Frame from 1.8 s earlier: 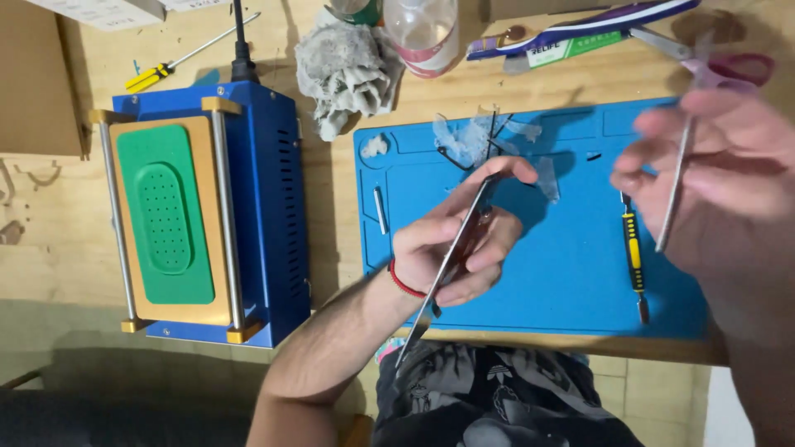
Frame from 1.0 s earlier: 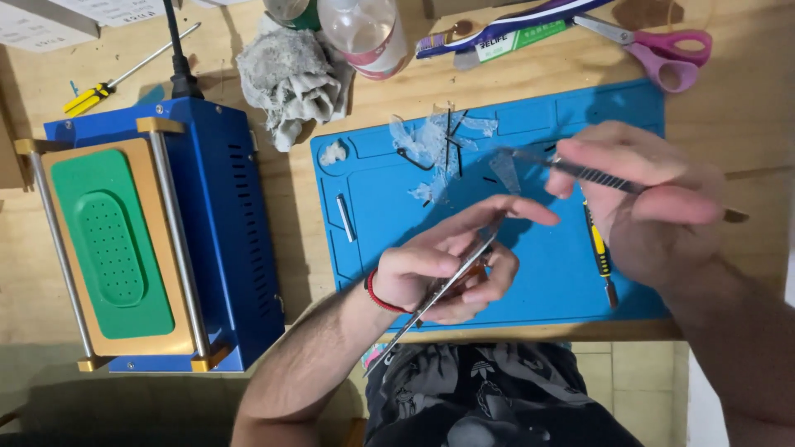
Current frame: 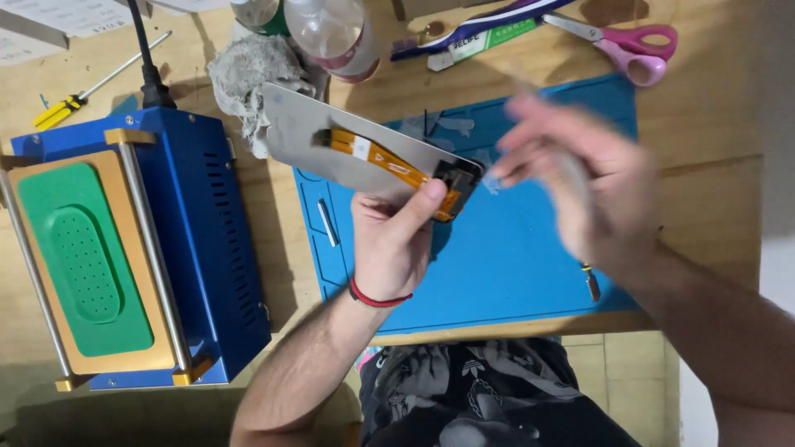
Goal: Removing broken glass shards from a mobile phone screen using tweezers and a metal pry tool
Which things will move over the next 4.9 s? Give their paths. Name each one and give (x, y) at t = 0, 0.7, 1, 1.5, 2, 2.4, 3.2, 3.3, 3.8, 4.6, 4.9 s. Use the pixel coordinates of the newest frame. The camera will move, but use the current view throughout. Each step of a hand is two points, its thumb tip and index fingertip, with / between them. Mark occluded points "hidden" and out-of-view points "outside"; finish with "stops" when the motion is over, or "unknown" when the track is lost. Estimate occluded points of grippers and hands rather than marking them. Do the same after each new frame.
cracked phone screen: (370, 151) (368, 153) (372, 154) (368, 154) (360, 153) (366, 162) (371, 156) (371, 156) (354, 158) (347, 162) (344, 163)
metal scalpel: (569, 168) (592, 155) (581, 159) (565, 168) (538, 182) (540, 179) (536, 187) (535, 188) (521, 194) (513, 193) (513, 191)
left hand: (438, 189)/(429, 167) (434, 191)/(434, 171) (435, 190)/(437, 173) (431, 187)/(419, 158) (422, 178)/(408, 149) (420, 179)/(405, 145) (425, 182)/(413, 149) (426, 182)/(413, 151) (415, 178)/(396, 142) (410, 177)/(402, 168) (409, 175)/(400, 163)
right hand: (536, 148)/(510, 120) (559, 154)/(571, 140) (541, 152)/(552, 149) (515, 169)/(529, 167) (481, 193)/(496, 192) (498, 181)/(509, 178) (495, 191)/(509, 184) (496, 193)/(510, 183) (485, 198)/(494, 191) (465, 206)/(480, 203) (465, 207)/(478, 203)

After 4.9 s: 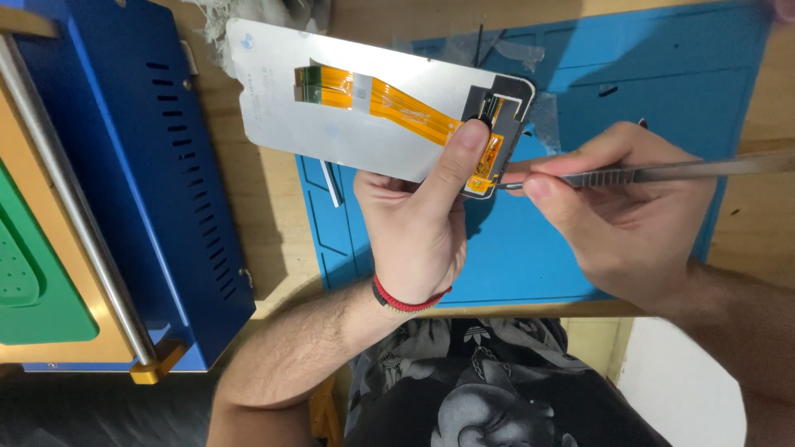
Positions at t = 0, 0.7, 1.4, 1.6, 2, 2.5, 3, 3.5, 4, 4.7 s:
cracked phone screen: (378, 106) (370, 106) (376, 99) (391, 95) (406, 88) (419, 78) (465, 346) (506, 258) (503, 260) (575, 225)
metal scalpel: (640, 174) (632, 172) (628, 159) (630, 154) (555, 176) (549, 145) (533, 105) stops
left hand: (476, 133)/(464, 113) (470, 121)/(455, 100) (476, 119)/(465, 107) (487, 123)/(480, 120) (498, 118)/(479, 140) (484, 134)/(475, 76) (622, 335)/(629, 328) (563, 206)/(626, 155) (563, 197)/(623, 186) (539, 243)/(591, 189)
right hand: (531, 178)/(550, 176) (522, 169)/(536, 170) (522, 165)/(534, 162) (527, 166)/(543, 162) (480, 241)/(477, 234) (548, 160)/(569, 171) (576, 222)/(552, 186) (610, 174)/(612, 147) (593, 155)/(610, 152) (626, 194)/(619, 201)

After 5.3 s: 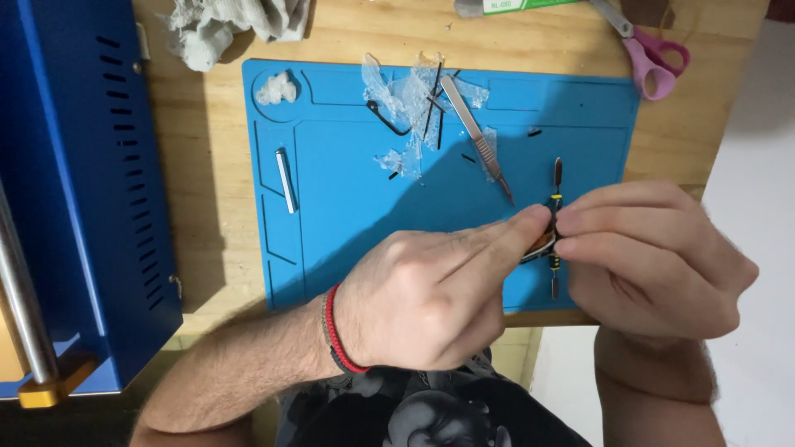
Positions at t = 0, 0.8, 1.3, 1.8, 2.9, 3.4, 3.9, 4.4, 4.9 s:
cracked phone screen: (532, 248) (532, 252) (531, 254) (484, 255) (489, 253) (480, 266) (444, 92) (389, 73) (446, 105)
metal scalpel: (476, 137) (476, 137) (476, 137) (476, 137) (476, 137) (476, 137) (476, 137) (476, 137) (495, 132)
left hand: (483, 272)/(534, 216) (492, 261)/(535, 221) (497, 268)/(535, 219) (476, 254)/(519, 206) (483, 254)/(530, 213) (463, 243)/(536, 194) (198, 194)/(420, 99) (416, 142)/(388, 74) (458, 167)/(435, 117)
right hand: (580, 214)/(568, 236) (574, 231)/(568, 245) (583, 226)/(569, 243) (559, 208)/(518, 224) (571, 209)/(534, 235) (572, 173)/(580, 161) (587, 132)/(598, 117) (579, 105)/(568, 113) (534, 175)/(528, 175)

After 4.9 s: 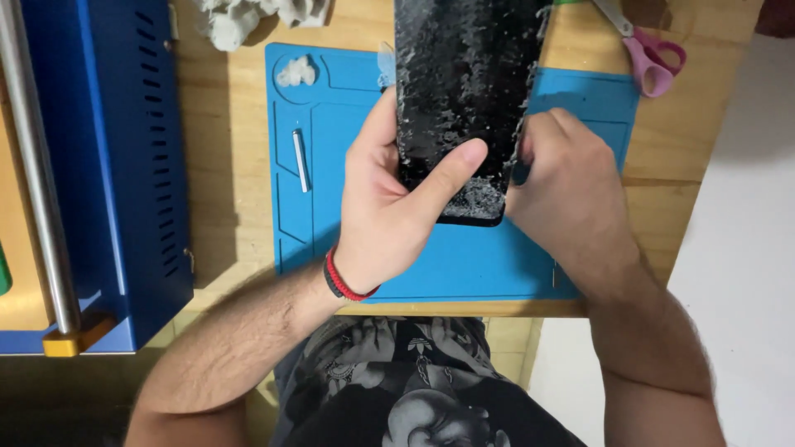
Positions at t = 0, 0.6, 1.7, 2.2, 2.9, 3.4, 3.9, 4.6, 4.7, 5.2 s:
cracked phone screen: (466, 87) (429, 78) (420, 59) (420, 63) (405, 75) (435, 86) (427, 93) (425, 106) (423, 106) (417, 106)
metal scalpel: (506, 124) (528, 120) (555, 133) (658, 44) (621, 124) (610, 164) (603, 163) (589, 165) stops
left hand: (475, 146)/(455, 99) (451, 117)/(420, 51) (444, 100)/(409, 33) (428, 101)/(414, 51) (421, 110)/(397, 56) (453, 134)/(428, 92) (442, 126)/(419, 100) (436, 126)/(420, 106) (433, 125)/(419, 109) (428, 124)/(411, 117)
right hand: (541, 169)/(536, 167) (557, 138)/(573, 147) (567, 139)/(553, 139) (661, 81)/(641, 87) (589, 135)/(598, 121) (564, 161)/(582, 157) (563, 160)/(578, 153) (544, 172)/(567, 160) stops

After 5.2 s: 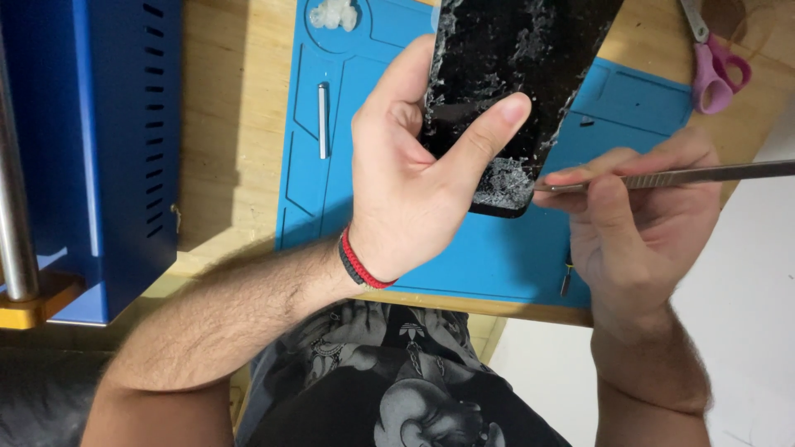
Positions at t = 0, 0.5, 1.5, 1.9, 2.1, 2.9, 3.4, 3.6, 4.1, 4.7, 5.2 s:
cracked phone screen: (509, 72) (504, 69) (496, 66) (420, 34) (417, 29) (500, 42) (506, 47) (508, 47) (451, 33) (466, 34) (425, 21)
metal scalpel: (665, 179) (661, 176) (657, 176) (504, 231) (594, 180) (606, 121) (606, 121) (606, 121) (606, 121) (667, 84) outside
left hand: (519, 97)/(495, 85) (514, 91)/(491, 86) (504, 85)/(485, 77) outside/(293, 35) outside (526, 101)/(492, 70) (529, 122)/(489, 122) (531, 122)/(496, 110) (484, 61)/outside (487, 55)/(461, 0) (448, 24)/(419, 7)
right hand: (603, 177)/(630, 165) (600, 174)/(623, 168) (591, 173)/(617, 165) (447, 261)/(468, 247) (533, 188)/(558, 187) (537, 167)/(562, 157) (534, 163)/(563, 173) (530, 169)/(562, 177) (621, 109)/(615, 103) (652, 99)/(639, 96) (698, 119)/(721, 107)

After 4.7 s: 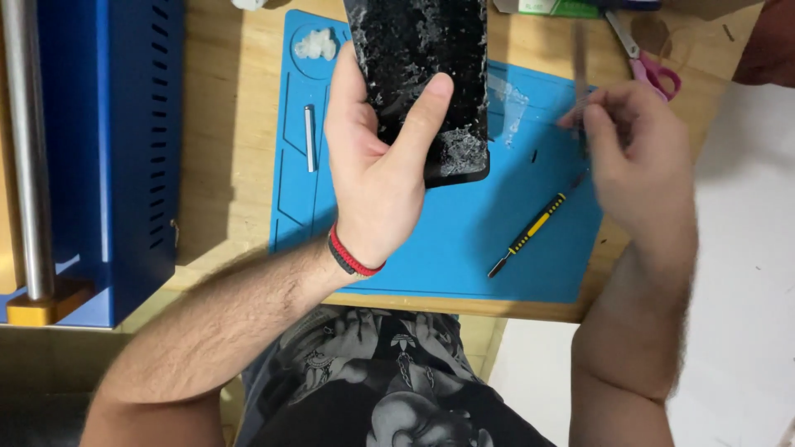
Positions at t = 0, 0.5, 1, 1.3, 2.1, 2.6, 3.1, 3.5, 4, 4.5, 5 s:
cracked phone screen: (422, 62) (387, 53) (460, 71) (467, 76) (468, 70) (476, 78) (474, 79) (481, 84) (519, 90) (552, 107) (467, 70)
metal scalpel: (581, 93) (676, 113) (623, 136) (599, 133) (575, 138) (571, 132) (585, 135) (575, 137) (569, 148) (547, 177) (617, 149)
left hand: (441, 78)/(416, 36) (405, 54)/(382, 42) (471, 104)/(451, 89) (476, 110)/(463, 77) (477, 100)/(459, 77) (479, 107)/(462, 97) (477, 106)/(459, 96) (480, 105)/(464, 100) (498, 123)/(485, 106) (513, 155)/(501, 135) (477, 96)/(464, 64)
right hand: (595, 111)/(584, 110) (631, 126)/(648, 114) (595, 145)/(598, 152) (550, 155)/(571, 158) (540, 149)/(551, 155) (519, 163)/(555, 158) (517, 167)/(549, 157) (512, 171)/(547, 163) (505, 188)/(534, 178) (492, 239)/(505, 226) (550, 152)/(550, 154)

